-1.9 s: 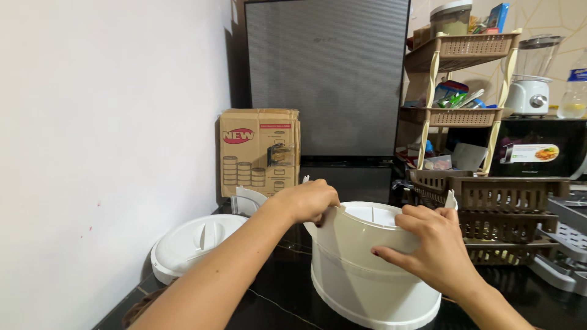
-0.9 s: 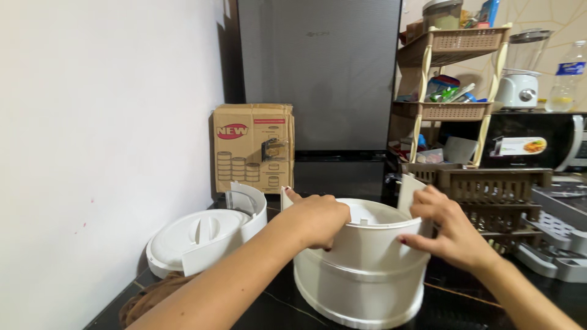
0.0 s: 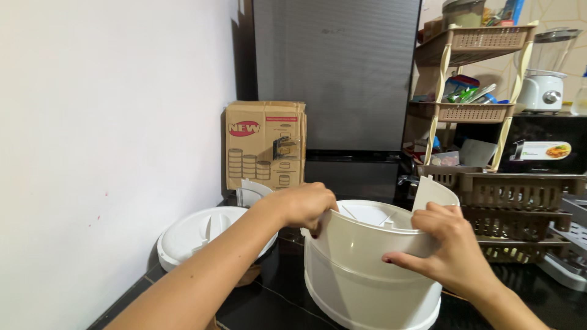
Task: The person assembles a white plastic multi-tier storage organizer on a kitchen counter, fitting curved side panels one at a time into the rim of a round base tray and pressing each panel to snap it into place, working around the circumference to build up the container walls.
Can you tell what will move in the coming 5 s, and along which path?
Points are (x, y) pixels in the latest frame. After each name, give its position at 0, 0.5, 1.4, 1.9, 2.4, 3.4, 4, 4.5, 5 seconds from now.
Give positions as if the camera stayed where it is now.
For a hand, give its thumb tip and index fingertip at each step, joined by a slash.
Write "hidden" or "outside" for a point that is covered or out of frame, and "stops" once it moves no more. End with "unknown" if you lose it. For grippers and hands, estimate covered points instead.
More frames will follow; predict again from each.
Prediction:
white curved side panel: (390, 253) (400, 258) (404, 253) (407, 247) (401, 255) (375, 258) stops
white round organizer base tier: (370, 286) (367, 293) (365, 287) (365, 287) (365, 287) (361, 296) stops
left hand: (311, 234)/(332, 218) (313, 238)/(339, 210) (311, 230)/(326, 218) (309, 239)/(320, 218) (310, 244)/(322, 223) (303, 238)/(316, 224) (302, 236)/(316, 222) (303, 236)/(317, 222) (307, 239)/(319, 240)
right hand: (384, 257)/(417, 235) (413, 255)/(435, 232) (415, 251)/(442, 229) (416, 249)/(425, 217) (368, 273)/(385, 233) (361, 283)/(384, 244) (359, 273)/(389, 242) (360, 269)/(395, 242) (363, 266)/(396, 244)

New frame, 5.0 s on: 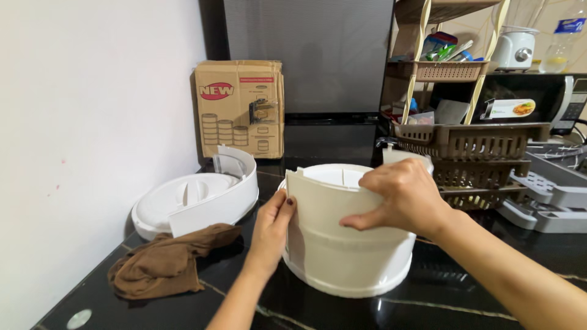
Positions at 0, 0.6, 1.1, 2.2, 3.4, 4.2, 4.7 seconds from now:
white curved side panel: (360, 211) (355, 211) (353, 211) (332, 126) (310, 175) (331, 166) (342, 160)
white round organizer base tier: (347, 248) (347, 250) (351, 256) (326, 226) (322, 234) (337, 219) (332, 208)
left hand: (293, 198)/(304, 199) (297, 209)/(294, 218) (306, 186)/(297, 153) (311, 145)/(278, 148) (284, 160)/(286, 149) (329, 168)/(330, 168) (319, 167)/(326, 166)
right hand: (347, 219)/(378, 197) (348, 220)/(378, 195) (327, 216)/(350, 196) (364, 212)/(362, 192) (386, 217)/(378, 208) (396, 231)/(399, 203) (407, 205)/(412, 189)

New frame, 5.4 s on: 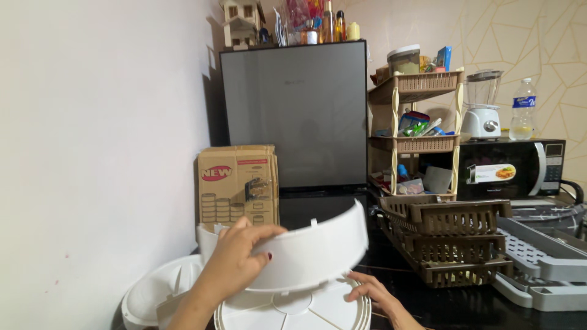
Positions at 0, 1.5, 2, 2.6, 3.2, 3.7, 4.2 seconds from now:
white curved side panel: (289, 259) (258, 260) (229, 284) (235, 279) (238, 278) (243, 277) (244, 274)
white round organizer base tier: (293, 310) (301, 310) (294, 313) (287, 290) (294, 318) (300, 316) (305, 316)
left hand: (267, 257)/(282, 234) (332, 260)/(324, 242) (311, 270)/(305, 256) (319, 278)/(313, 252) (330, 246)/(308, 252) (332, 248)/(310, 255) (336, 251)/(313, 258)
right hand: (362, 327)/(350, 297) (369, 271)/(375, 266) (349, 269)/(349, 278) (333, 236)/(311, 252) (329, 246)/(321, 251) (330, 235)/(319, 245) (342, 246)/(336, 253)

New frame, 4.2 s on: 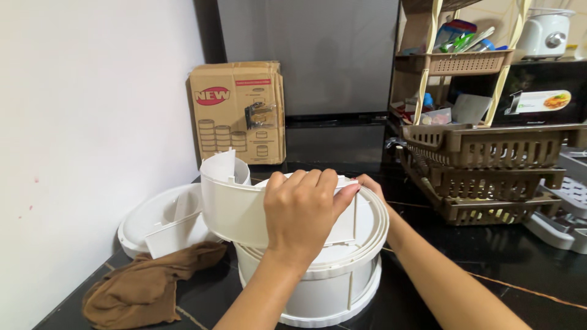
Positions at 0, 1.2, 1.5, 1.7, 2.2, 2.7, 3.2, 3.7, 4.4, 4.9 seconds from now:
white curved side panel: (238, 211) (248, 198) (252, 199) (250, 193) (289, 151) (233, 220) (250, 209) stops
white round organizer base tier: (314, 255) (353, 246) (359, 250) (368, 248) (351, 263) (354, 272) (354, 267) (348, 271) (337, 265) (329, 268)
left hand: (357, 187)/(328, 195) (366, 204)/(330, 200) (371, 207)/(334, 202) (368, 203)/(330, 202) (273, 108)/(264, 141) (195, 231)/(194, 238) (436, 273)/(403, 250) (427, 279)/(403, 266) (408, 259)/(391, 255) (426, 250)/(399, 244)
right hand: (356, 184)/(348, 192) (393, 211)/(382, 212) (390, 208)/(382, 210) (412, 218)/(393, 215) (426, 208)/(402, 217) (426, 210)/(402, 213) (421, 215)/(405, 215) (420, 235)/(406, 226) (392, 277)/(384, 268) (320, 302)/(325, 274)

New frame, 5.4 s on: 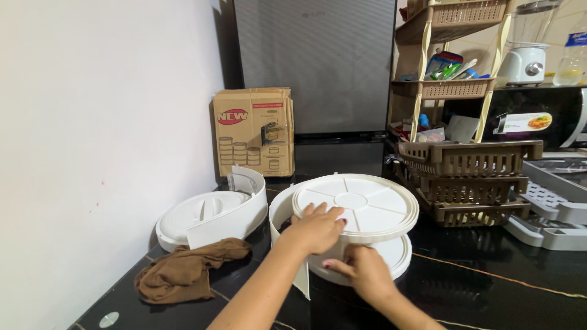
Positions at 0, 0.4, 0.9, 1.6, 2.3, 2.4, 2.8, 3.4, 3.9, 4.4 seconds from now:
white curved side panel: (279, 207) (286, 211) (278, 207) (289, 186) (283, 199) (281, 198) (280, 198) (302, 183) (313, 187) (298, 186)
white round organizer base tier: (354, 226) (372, 228) (378, 219) (361, 182) (360, 177) (359, 177) (362, 187) (365, 212) stops
left hand: (340, 223)/(340, 210) (295, 275)/(300, 249) (329, 210)/(334, 199) (352, 215)/(364, 207) (344, 220)/(353, 214) (341, 223)/(352, 216) (343, 221)/(355, 210) (359, 204)/(373, 195) stops
right hand: (328, 267)/(345, 265) (369, 240)/(366, 240) (390, 228)/(375, 227) (384, 231)/(369, 226) (386, 232)/(373, 221) (386, 233)/(374, 220) (389, 231)/(373, 223) (390, 225)/(378, 219) (387, 224)/(372, 221) (389, 222)/(372, 219)

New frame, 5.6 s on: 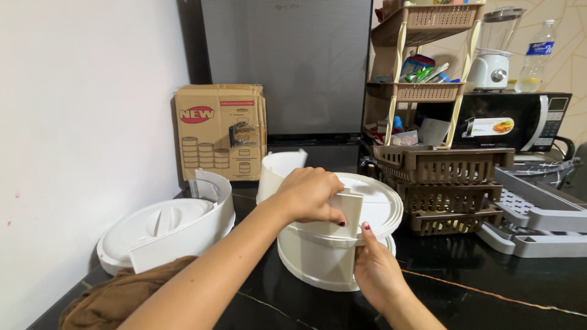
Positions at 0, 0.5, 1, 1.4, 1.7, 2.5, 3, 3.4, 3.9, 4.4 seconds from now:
white curved side panel: (280, 191) (285, 190) (283, 193) (290, 205) (292, 204) (279, 206) (272, 210) (265, 187) (261, 216) (256, 178)
white round organizer base tier: (338, 231) (342, 234) (329, 233) (329, 233) (329, 233) (329, 233) (329, 233) (326, 229) (324, 227) (323, 225)
left hand: (342, 225)/(333, 200) (339, 226)/(323, 204) (338, 226)/(324, 205) (336, 226)/(325, 205) (332, 227)/(323, 205) (323, 228)/(314, 204) (319, 229)/(314, 207) (320, 228)/(313, 203) (317, 242)/(307, 213) (318, 224)/(312, 207)
right hand: (365, 227)/(344, 226) (370, 251)/(367, 248) (420, 234)/(422, 227) (405, 220)/(389, 214) (410, 189)/(381, 195) (415, 214)/(409, 204) (411, 201)/(396, 198) (332, 255)/(339, 240) (336, 257)/(340, 241) (335, 262)/(345, 246)

